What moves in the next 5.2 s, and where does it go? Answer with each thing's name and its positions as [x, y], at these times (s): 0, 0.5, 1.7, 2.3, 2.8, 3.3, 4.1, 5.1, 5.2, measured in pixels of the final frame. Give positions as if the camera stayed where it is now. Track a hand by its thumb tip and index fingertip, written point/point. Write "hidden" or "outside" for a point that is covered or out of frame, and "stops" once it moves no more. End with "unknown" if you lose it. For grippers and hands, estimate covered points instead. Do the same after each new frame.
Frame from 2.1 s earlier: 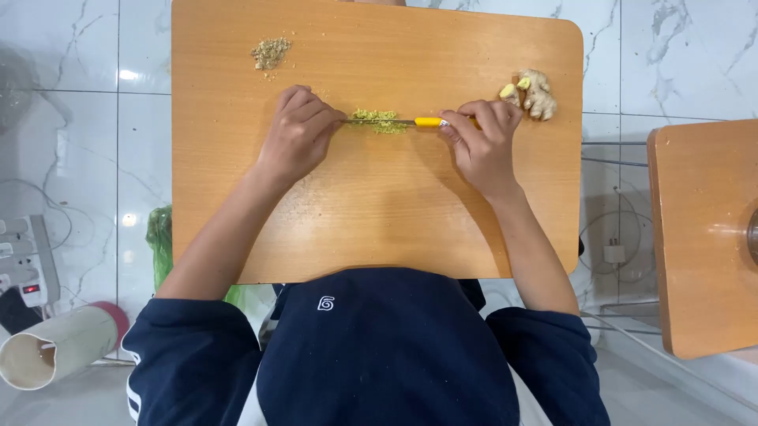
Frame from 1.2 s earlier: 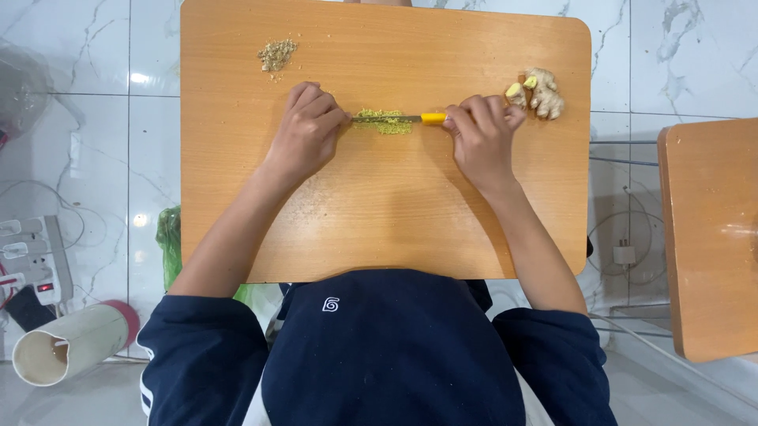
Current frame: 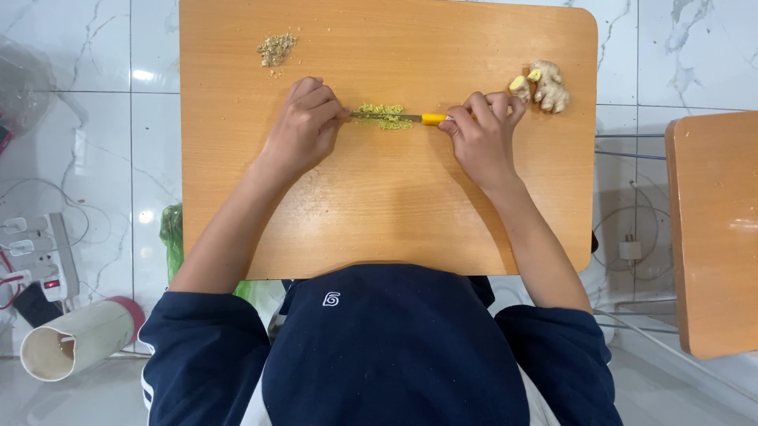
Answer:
yellow-handled knife: [422, 118] [422, 117] [436, 138] [398, 161] [419, 164] [430, 172] [551, 156] [402, 159] [400, 159]
small ginger knob: [519, 88] [519, 88] [519, 88] [519, 88] [519, 88] [519, 88] [519, 88] [386, 168] [383, 169]
pile of minced yellow ginger: [384, 116] [384, 116] [384, 116] [363, 127] stops
left hand: [347, 107]/[342, 119] [350, 112]/[343, 122] [316, 90]/[321, 73] [327, 178]/[287, 117] [326, 192]/[307, 148] [341, 189]/[338, 158] [464, 124]/[489, 100] [380, 181]/[387, 176] [375, 179]/[386, 176]
right hand: [433, 121]/[451, 116] [433, 120]/[451, 114] [457, 165]/[457, 140] [415, 194]/[413, 169] [434, 192]/[436, 171] [448, 195]/[433, 180] [527, 191]/[524, 172] [412, 194]/[397, 183] [412, 193]/[396, 183]

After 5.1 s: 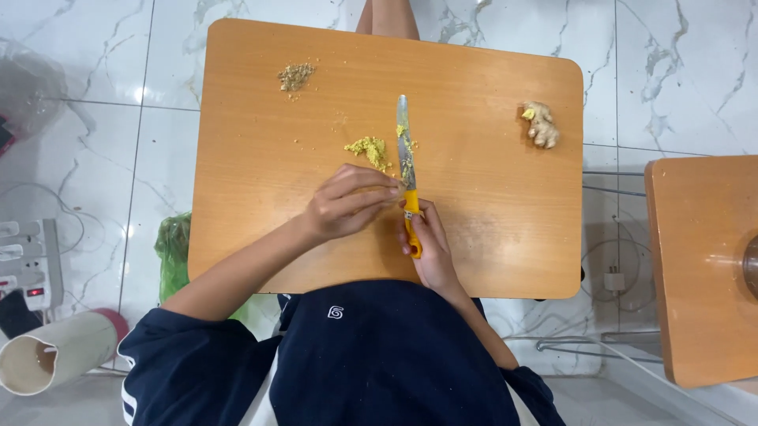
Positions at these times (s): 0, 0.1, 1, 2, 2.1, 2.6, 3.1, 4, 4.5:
yellow-handled knife: [409, 181] [407, 181] [402, 181] [422, 221] [422, 223] [438, 192] [400, 167] [400, 170] [397, 172]
small ginger knob: [398, 187] [395, 187] [396, 181] [393, 156] [389, 152] [372, 150] [387, 175] stops
left hand: [391, 199]/[398, 194] [386, 196]/[397, 194] [387, 191]/[397, 190] [388, 166]/[395, 168] [384, 161]/[391, 159] [372, 151]/[372, 143] [391, 181]/[392, 172] [386, 180]/[388, 174] [386, 175]/[390, 170]
right hand: [417, 214]/[402, 203] [417, 212]/[401, 203] [411, 212]/[396, 198] [433, 251]/[421, 232] [435, 254]/[422, 235] [451, 220]/[447, 199] [413, 197]/[415, 180] [409, 200]/[410, 183] [407, 203]/[409, 185]

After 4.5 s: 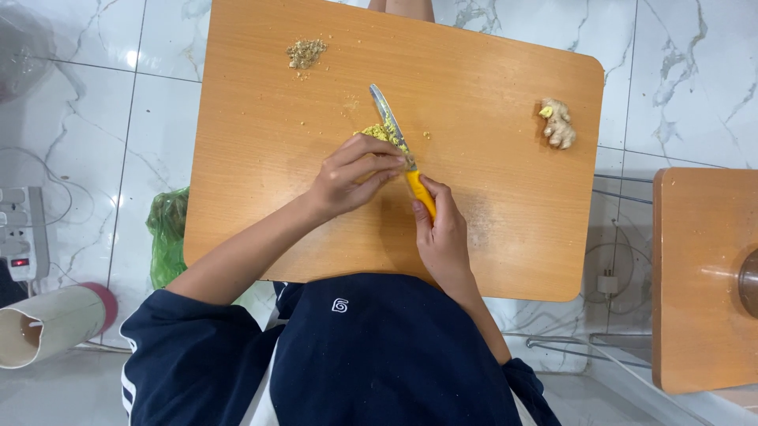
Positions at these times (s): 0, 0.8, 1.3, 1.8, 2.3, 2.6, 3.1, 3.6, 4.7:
yellow-handled knife: [409, 164] [412, 186] [444, 192] [416, 184] [418, 184] [416, 185] [417, 201] [465, 203] [431, 207]
small ginger knob: [399, 164] [391, 138] [391, 149] [406, 189] [408, 184] [402, 172] [390, 149] hidden [390, 155]
left hand: [398, 167]/[403, 162] [388, 142]/[389, 140] [389, 155]/[389, 145] [403, 195]/[407, 190] [403, 189]/[404, 185] [399, 181]/[401, 179] [389, 157]/[388, 154] [374, 147]/[384, 159] [392, 174]/[386, 177]
right hand: [417, 198]/[419, 178] [420, 223]/[424, 198] [450, 226]/[455, 205] [419, 217]/[428, 193] [426, 216]/[429, 196] [424, 220]/[428, 198] [424, 235]/[428, 213] [463, 238]/[477, 216] [445, 232]/[436, 219]

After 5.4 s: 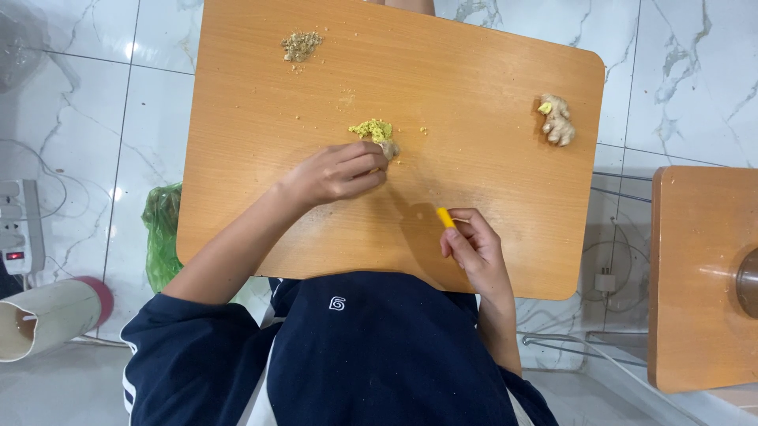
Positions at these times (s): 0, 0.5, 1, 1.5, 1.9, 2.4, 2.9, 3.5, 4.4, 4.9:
yellow-handled knife: [437, 205] [434, 207] [433, 206] [458, 186] [412, 198] [406, 198] [401, 200] [407, 203] [420, 194] [528, 209]
small ginger knob: [387, 150] [387, 157] [389, 158] [390, 153] [390, 165] [394, 169] [401, 173] [405, 178] [416, 190] [453, 172]
left hand: [386, 168]/[378, 173] [392, 181]/[384, 185] [392, 181]/[382, 184] [381, 163]/[382, 175] [399, 174]/[393, 138] [395, 177]/[393, 158] [400, 180]/[394, 165] [398, 184]/[397, 182] [409, 196]/[409, 199] [452, 176]/[459, 166]
right hand: [450, 228]/[441, 215] [447, 235]/[444, 217] [448, 232]/[442, 215] [452, 218]/[459, 196] [417, 209]/[422, 169] [412, 213]/[421, 166] [405, 215]/[414, 172] [409, 212]/[415, 171] [426, 208]/[421, 185] [540, 215]/[523, 184]

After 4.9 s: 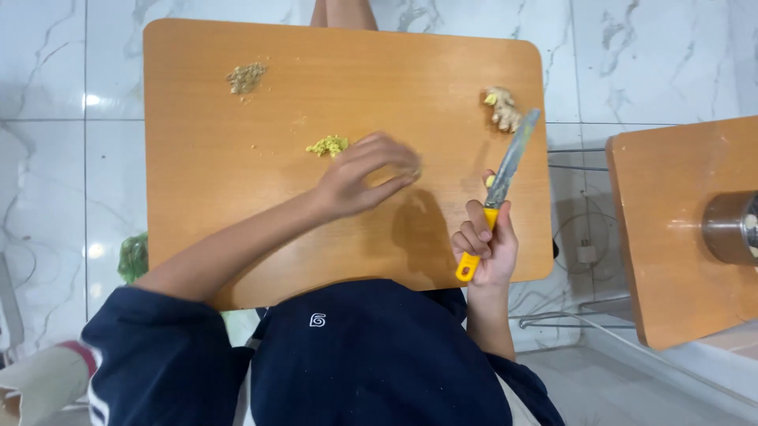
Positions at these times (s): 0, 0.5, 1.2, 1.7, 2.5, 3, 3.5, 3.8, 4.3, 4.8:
yellow-handled knife: [495, 200] [469, 184] [356, 168] [359, 169] [359, 166] [358, 170] [357, 169] [357, 170] [377, 164] [380, 214]
small ginger knob: [413, 173] [443, 154] [478, 132] stops
small ginger slice: [489, 181] [459, 164] [343, 147] [336, 148] [341, 151] hidden hidden hidden hidden [317, 196]
left hand: [413, 177]/[417, 166] [450, 114]/[464, 113] [345, 151]/[340, 137] [340, 151]/[335, 138] [347, 154]/[340, 142] [346, 151]/[338, 140] [347, 155]/[339, 144] [347, 156]/[338, 144] [343, 165]/[340, 152] [315, 196]/[317, 197]
right hand: [508, 204]/[487, 176] [485, 184]/[452, 158] [360, 175]/[347, 142] [363, 172]/[351, 139] [364, 173]/[349, 139] [364, 175]/[348, 141] [361, 174]/[346, 137] [362, 177]/[349, 145] [385, 170]/[364, 142] [382, 227]/[376, 215]

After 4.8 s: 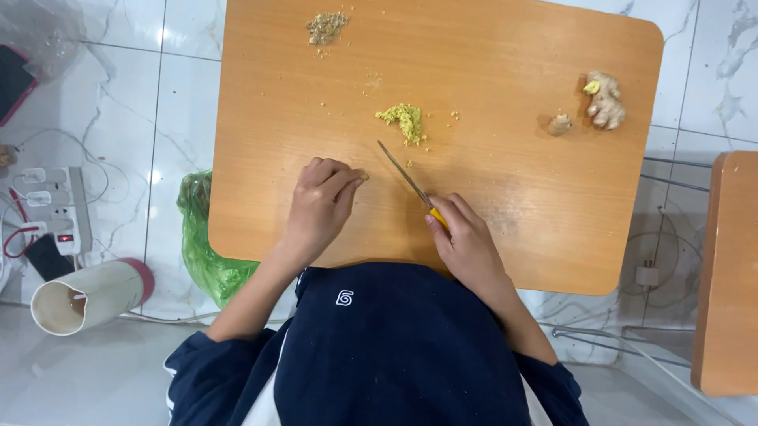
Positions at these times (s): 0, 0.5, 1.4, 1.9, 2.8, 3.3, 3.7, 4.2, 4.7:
yellow-handled knife: [428, 202] [440, 196] [423, 217] [424, 221] [413, 218] [411, 215] [400, 202] [427, 229] [439, 208]
small ginger slice: [362, 176] [381, 181] [383, 197] [385, 195] [386, 197] [384, 196] [383, 196] [376, 195] [373, 191]
left hand: [361, 176]/[363, 177] [370, 187]/[368, 185] [384, 199]/[381, 199] [382, 196]/[381, 197] [381, 195]/[380, 202] [382, 195]/[379, 204] [380, 193]/[377, 208] [374, 193]/[368, 203] [368, 194]/[370, 192]
right hand: [428, 217]/[424, 202] [442, 203]/[442, 186] [418, 228]/[428, 218] [419, 232]/[426, 216] [413, 232]/[402, 204] [414, 229]/[400, 203] [405, 215]/[389, 192] [439, 246]/[422, 225] [434, 222]/[424, 208]

